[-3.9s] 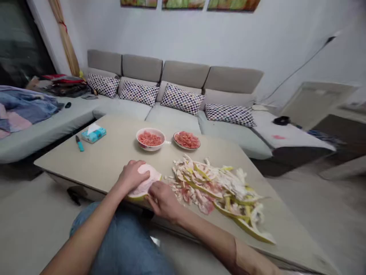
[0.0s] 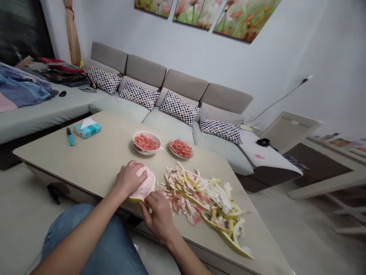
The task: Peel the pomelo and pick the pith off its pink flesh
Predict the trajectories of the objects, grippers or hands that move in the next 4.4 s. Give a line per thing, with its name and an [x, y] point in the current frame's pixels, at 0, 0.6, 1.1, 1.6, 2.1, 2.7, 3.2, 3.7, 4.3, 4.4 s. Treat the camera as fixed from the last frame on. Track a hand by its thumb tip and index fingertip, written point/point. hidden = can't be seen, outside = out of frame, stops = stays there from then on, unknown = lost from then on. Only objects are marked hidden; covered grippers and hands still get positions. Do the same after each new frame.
left hand: [144, 171]/[144, 168] [142, 166]/[141, 164] [143, 166]/[142, 164] [144, 168]/[143, 165] [149, 174]/[151, 171] [150, 170]/[151, 171] [150, 170]/[151, 171] [146, 165]/[148, 167] stops
right hand: [143, 202]/[145, 209] [173, 197]/[174, 201] [146, 197]/[147, 189] [140, 196]/[144, 195] [148, 198]/[153, 201] [149, 196]/[153, 201] [148, 196]/[149, 200] [179, 193]/[179, 193] [148, 197]/[149, 189] [148, 195]/[148, 190]

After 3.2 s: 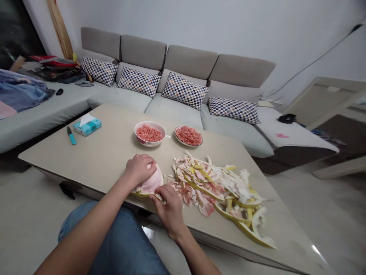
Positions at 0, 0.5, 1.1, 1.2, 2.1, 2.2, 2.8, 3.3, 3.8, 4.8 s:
partly peeled pomelo: [148, 180] [145, 177] [147, 178] [147, 177] [148, 178] [148, 178] [140, 178] [143, 177] [148, 187] [146, 185]
left hand: [153, 164]/[155, 165] [148, 160]/[151, 162] [150, 160]/[151, 163] [150, 159]/[151, 163] [151, 160]/[152, 164] [152, 161]/[153, 164] [140, 160]/[146, 161] [144, 163]/[141, 151] [149, 187]/[154, 178] [150, 176]/[153, 178]
right hand: [153, 194]/[155, 198] [188, 188]/[187, 189] [153, 194]/[154, 186] [153, 191]/[153, 187] [150, 192]/[151, 196] [148, 195]/[149, 198] [202, 182]/[200, 173] [154, 197]/[156, 186] [162, 192]/[164, 181] [158, 193]/[162, 189]

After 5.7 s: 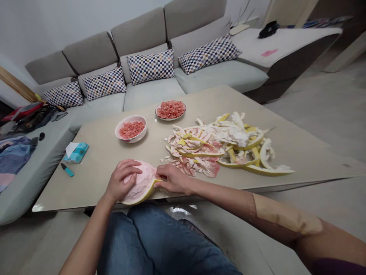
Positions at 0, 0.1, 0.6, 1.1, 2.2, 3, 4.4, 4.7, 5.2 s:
short strip of pomelo rind: [158, 180] [158, 180] [156, 181] [153, 178] [152, 189] [154, 196] hidden hidden hidden
left hand: [135, 174]/[142, 174] [135, 174]/[141, 174] [133, 175]/[139, 174] [131, 172]/[137, 172] [130, 169]/[136, 168] [132, 167]/[137, 166] [135, 170]/[136, 162] stops
right hand: [154, 187]/[161, 183] [154, 187]/[159, 181] [150, 189]/[155, 183] [149, 188]/[150, 179] [150, 188]/[148, 190] [146, 199]/[148, 202] [146, 184]/[146, 172] [145, 182]/[148, 175] [144, 183]/[146, 178]

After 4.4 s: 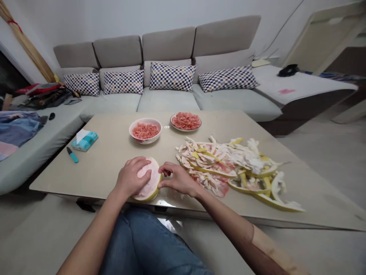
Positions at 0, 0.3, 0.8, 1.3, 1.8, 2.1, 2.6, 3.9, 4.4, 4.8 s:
thin pale strip of pomelo peel: [161, 177] [162, 177] [163, 180] [171, 206] [167, 180] [163, 182] hidden hidden hidden hidden
left hand: [148, 171]/[150, 162] [146, 169]/[148, 162] [146, 169]/[149, 162] [145, 164]/[148, 160] [143, 162]/[146, 159] stops
right hand: [157, 187]/[159, 175] [157, 184]/[161, 179] [155, 186]/[158, 181] [174, 202]/[169, 201] [176, 175]/[172, 173] [164, 185]/[160, 186] [178, 171]/[176, 164] [150, 189]/[155, 178] [150, 192]/[154, 182] [149, 193]/[152, 187]

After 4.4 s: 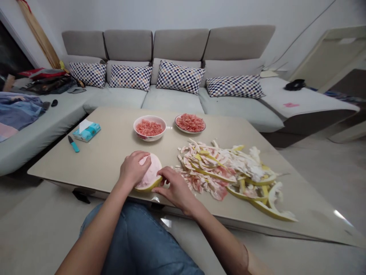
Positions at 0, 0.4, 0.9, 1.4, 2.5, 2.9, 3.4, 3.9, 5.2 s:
left hand: [147, 157]/[149, 155] [147, 157]/[149, 155] [149, 155]/[147, 153] [154, 160]/[157, 156] [156, 158]/[158, 155] [155, 158]/[156, 154] stops
right hand: [151, 188]/[156, 179] [150, 189]/[153, 183] [154, 187]/[157, 183] [159, 183]/[164, 176] [157, 186]/[159, 184] [158, 186]/[163, 181] [157, 187]/[161, 185] [157, 189]/[158, 188] [197, 168]/[195, 162]

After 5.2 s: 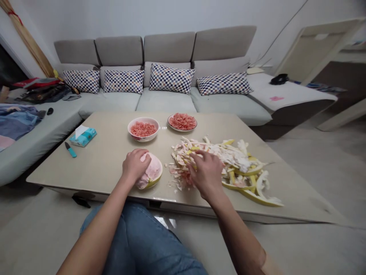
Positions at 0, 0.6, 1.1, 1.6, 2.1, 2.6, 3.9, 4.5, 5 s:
left hand: [146, 155]/[148, 153] [146, 153]/[147, 151] [145, 154]/[146, 151] [144, 155]/[146, 152] [142, 163]/[147, 157] [143, 164]/[144, 159] [144, 168]/[149, 164] [144, 167]/[148, 164] [139, 164]/[144, 161]
right hand: [187, 163]/[185, 158] [152, 178]/[151, 179] [155, 189]/[153, 191] [189, 161]/[184, 157] [165, 175]/[161, 170] [158, 185]/[154, 183] [158, 183]/[159, 177] [157, 183]/[161, 180] [158, 180]/[161, 169]

